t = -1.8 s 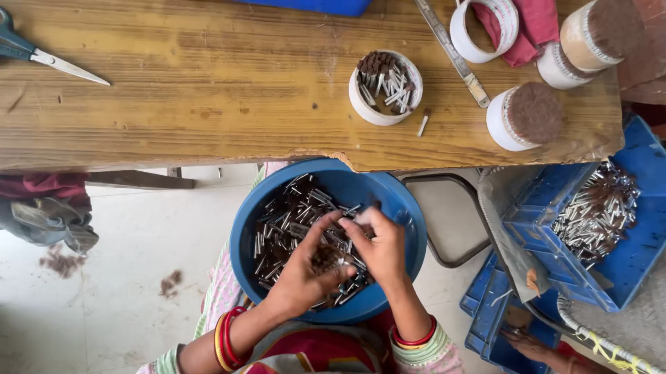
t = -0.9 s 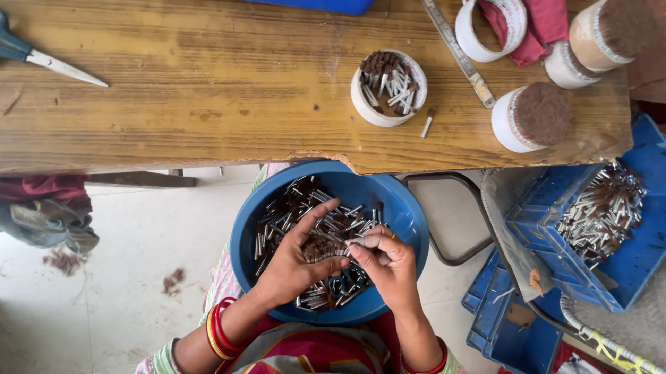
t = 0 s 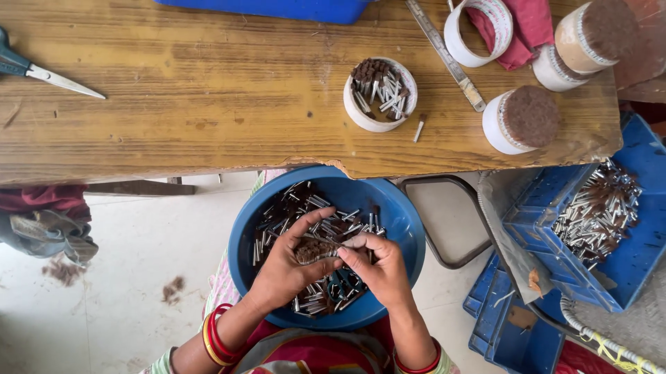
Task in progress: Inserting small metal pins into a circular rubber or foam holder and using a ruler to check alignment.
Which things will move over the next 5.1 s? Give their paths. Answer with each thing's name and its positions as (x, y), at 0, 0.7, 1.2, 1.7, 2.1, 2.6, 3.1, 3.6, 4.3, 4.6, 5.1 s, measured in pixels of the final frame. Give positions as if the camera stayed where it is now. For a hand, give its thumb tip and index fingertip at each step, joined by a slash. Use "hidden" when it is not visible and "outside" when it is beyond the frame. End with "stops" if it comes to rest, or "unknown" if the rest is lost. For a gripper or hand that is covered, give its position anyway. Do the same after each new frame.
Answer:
bundle of metal pins with brown bristles: (315, 251) (313, 251) (312, 250) (313, 249) (314, 251) (313, 251) (294, 243) (305, 247) stops
left hand: (337, 265)/(335, 213) (331, 262)/(337, 216) (332, 262)/(335, 213) (332, 260)/(334, 211) (332, 263)/(337, 216) (331, 262)/(333, 218) (311, 245)/(315, 213) (323, 253)/(321, 204) (328, 257)/(329, 209) stops
right hand: (342, 252)/(345, 254) (362, 233)/(358, 232) (362, 234)/(356, 235) (348, 239)/(341, 239) (356, 234)/(347, 240) (346, 244)/(339, 236) (407, 157)/(382, 150) (372, 222)/(366, 223) (343, 237)/(339, 235) (370, 233)/(362, 233) (340, 239)/(337, 239)

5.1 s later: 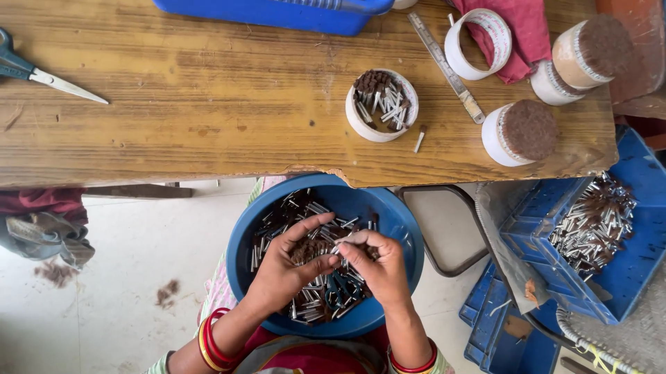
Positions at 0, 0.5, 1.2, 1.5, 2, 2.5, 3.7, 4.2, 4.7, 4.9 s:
bundle of metal pins with brown bristles: (312, 251) (303, 251) (297, 246) (285, 248) (302, 260) (307, 258) (307, 256) (301, 256) (297, 255) (293, 253)
small handful of metal pins with brown bristles: (366, 250) (363, 238) (351, 247) (394, 205) (354, 253) (363, 256) (355, 251) (364, 241) (374, 231) (366, 219)
left hand: (332, 260)/(334, 218) (326, 257)/(325, 220) (315, 252)/(316, 217) (303, 248)/(307, 216) (321, 269)/(321, 219) (323, 268)/(324, 217) (329, 265)/(334, 235) (323, 256)/(327, 253) (320, 255)/(325, 253) (316, 252)/(321, 249)
right hand: (342, 246)/(340, 245) (350, 229)/(348, 234) (324, 259)/(324, 258) (351, 175)/(339, 170) (352, 241)/(349, 245) (357, 238)/(349, 245) (333, 252)/(331, 249) (345, 237)/(343, 238) (351, 227)/(344, 230) (341, 248)/(326, 233)

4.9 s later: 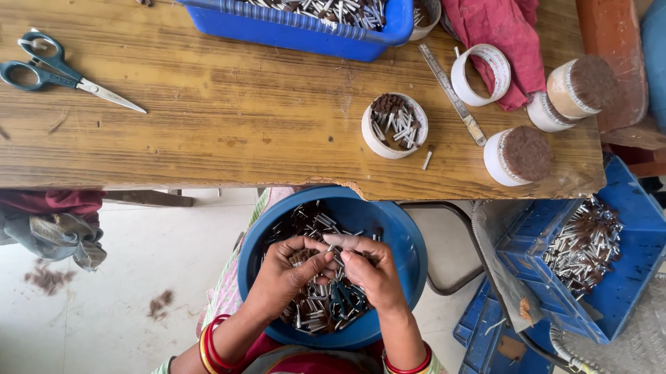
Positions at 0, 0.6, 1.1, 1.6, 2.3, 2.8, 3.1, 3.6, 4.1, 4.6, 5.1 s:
bundle of metal pins with brown bristles: (303, 258) (297, 255) hidden hidden (326, 262) (315, 260) (315, 260) (308, 260) (300, 254) (299, 257) (320, 259)
small handful of metal pins with brown bristles: (376, 226) (351, 157) hidden hidden hidden (360, 261) stops
left hand: (326, 258)/(330, 255) (301, 234)/(313, 234) (316, 266)/(315, 231) (338, 282)/(328, 221) (349, 271)/(340, 218) (332, 266)/(337, 244) (333, 267)/(337, 239) (328, 269)/(330, 243) (313, 267)/(313, 238) (317, 263)/(314, 218) (334, 268)/(333, 223)
right hand: (349, 254)/(335, 240) (319, 124)/(322, 116) (283, 305)/(266, 259) (362, 299)/(338, 286) (335, 261)/(340, 251) (339, 263)/(342, 258) (345, 260)/(348, 257) (339, 252)/(338, 250) (298, 286)/(298, 280) (334, 250)/(325, 249) (357, 250)/(353, 252)

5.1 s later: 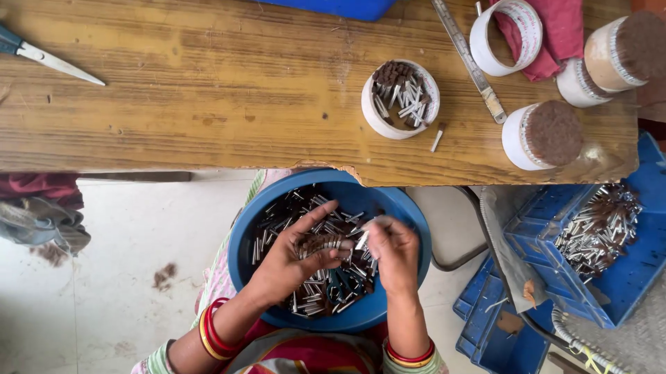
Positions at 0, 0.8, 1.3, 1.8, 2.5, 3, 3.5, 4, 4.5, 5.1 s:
small handful of metal pins with brown bristles: (364, 240) hidden hidden hidden (386, 265) (381, 246) (369, 246) (388, 245) hidden hidden
left hand: (335, 254)/(335, 204) (339, 262)/(341, 207) (329, 249)/(336, 213) (333, 254)/(341, 221) (332, 254)/(344, 227) (333, 260)/(341, 212) (334, 260)/(339, 210) (322, 240)/(329, 214) (331, 257)/(339, 221) (334, 266)/(340, 212)
right hand: (361, 233)/(356, 234) (374, 223)/(365, 235) (360, 228)/(355, 236) (377, 242)/(367, 243) (391, 242)/(386, 254) (384, 219)/(379, 237) (378, 220)/(373, 249) (387, 218)/(380, 233) (359, 250)/(358, 246) (371, 226)/(362, 237)

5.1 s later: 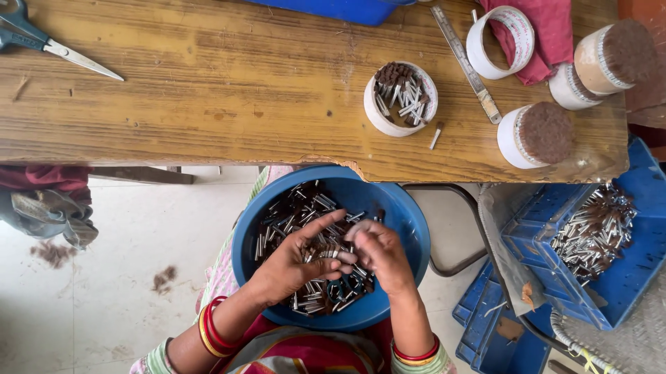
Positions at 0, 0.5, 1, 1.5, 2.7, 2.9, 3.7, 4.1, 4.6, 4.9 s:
bundle of metal pins with brown bristles: (323, 253) (318, 251) (315, 244) (318, 244) hidden hidden (322, 255) (322, 248) (312, 244) (309, 246)
small scissors with dark green handles: (337, 287) (337, 287) (337, 287) (337, 287) (337, 287) (337, 287) (337, 287) (337, 287) (346, 276) (355, 268)
left hand: (336, 264)/(341, 213) (336, 266)/(344, 214) (333, 253)/(337, 221) (333, 252)/(337, 230) (290, 223)/(298, 211) (309, 243)/(314, 212) (339, 261)/(341, 215) (334, 256)/(347, 230) (323, 244)/(337, 228) (322, 259)/(338, 220)
right hand: (372, 226)/(363, 238) (358, 229)/(349, 239) (352, 239)/(340, 244) (360, 224)/(361, 227) (248, 201)/(223, 175) (293, 280)/(271, 227) (344, 251)/(343, 251) (368, 256)/(368, 262) (352, 295)/(354, 260) (386, 303)/(378, 262)

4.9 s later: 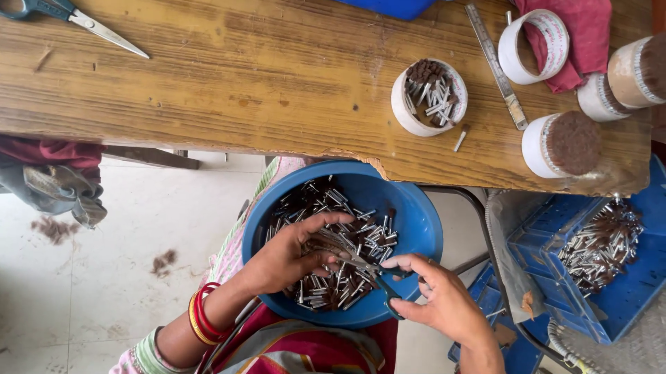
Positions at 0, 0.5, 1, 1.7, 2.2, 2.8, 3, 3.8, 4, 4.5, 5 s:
bundle of metal pins with brown bristles: (321, 244) (323, 249) (333, 250) (333, 254) (329, 247) (331, 251) (333, 255) (336, 248) (334, 249) (335, 250) (322, 250)
small handful of metal pins with brown bristles: hidden hidden (368, 247) (355, 251) hidden hidden hidden (395, 254) (358, 249) (353, 250) hidden
left hand: (333, 258)/(352, 219) (335, 268)/(355, 222) (344, 261)/(352, 212) (349, 268)/(357, 215) (343, 247)/(346, 218) (348, 260)/(352, 212) (350, 266)/(357, 217) (344, 261)/(351, 215) (342, 261)/(347, 210) (341, 263)/(344, 202) (334, 262)/(338, 201)
right hand: (393, 306)/(387, 265) (387, 298)/(377, 263) (378, 237)/(371, 236) (360, 241)/(355, 240) (368, 230)/(354, 239) (350, 244)/(346, 245) (348, 250)/(341, 249) (395, 225)/(393, 240) (366, 236)/(362, 238) (354, 242)/(353, 242) (328, 247)/(326, 248)

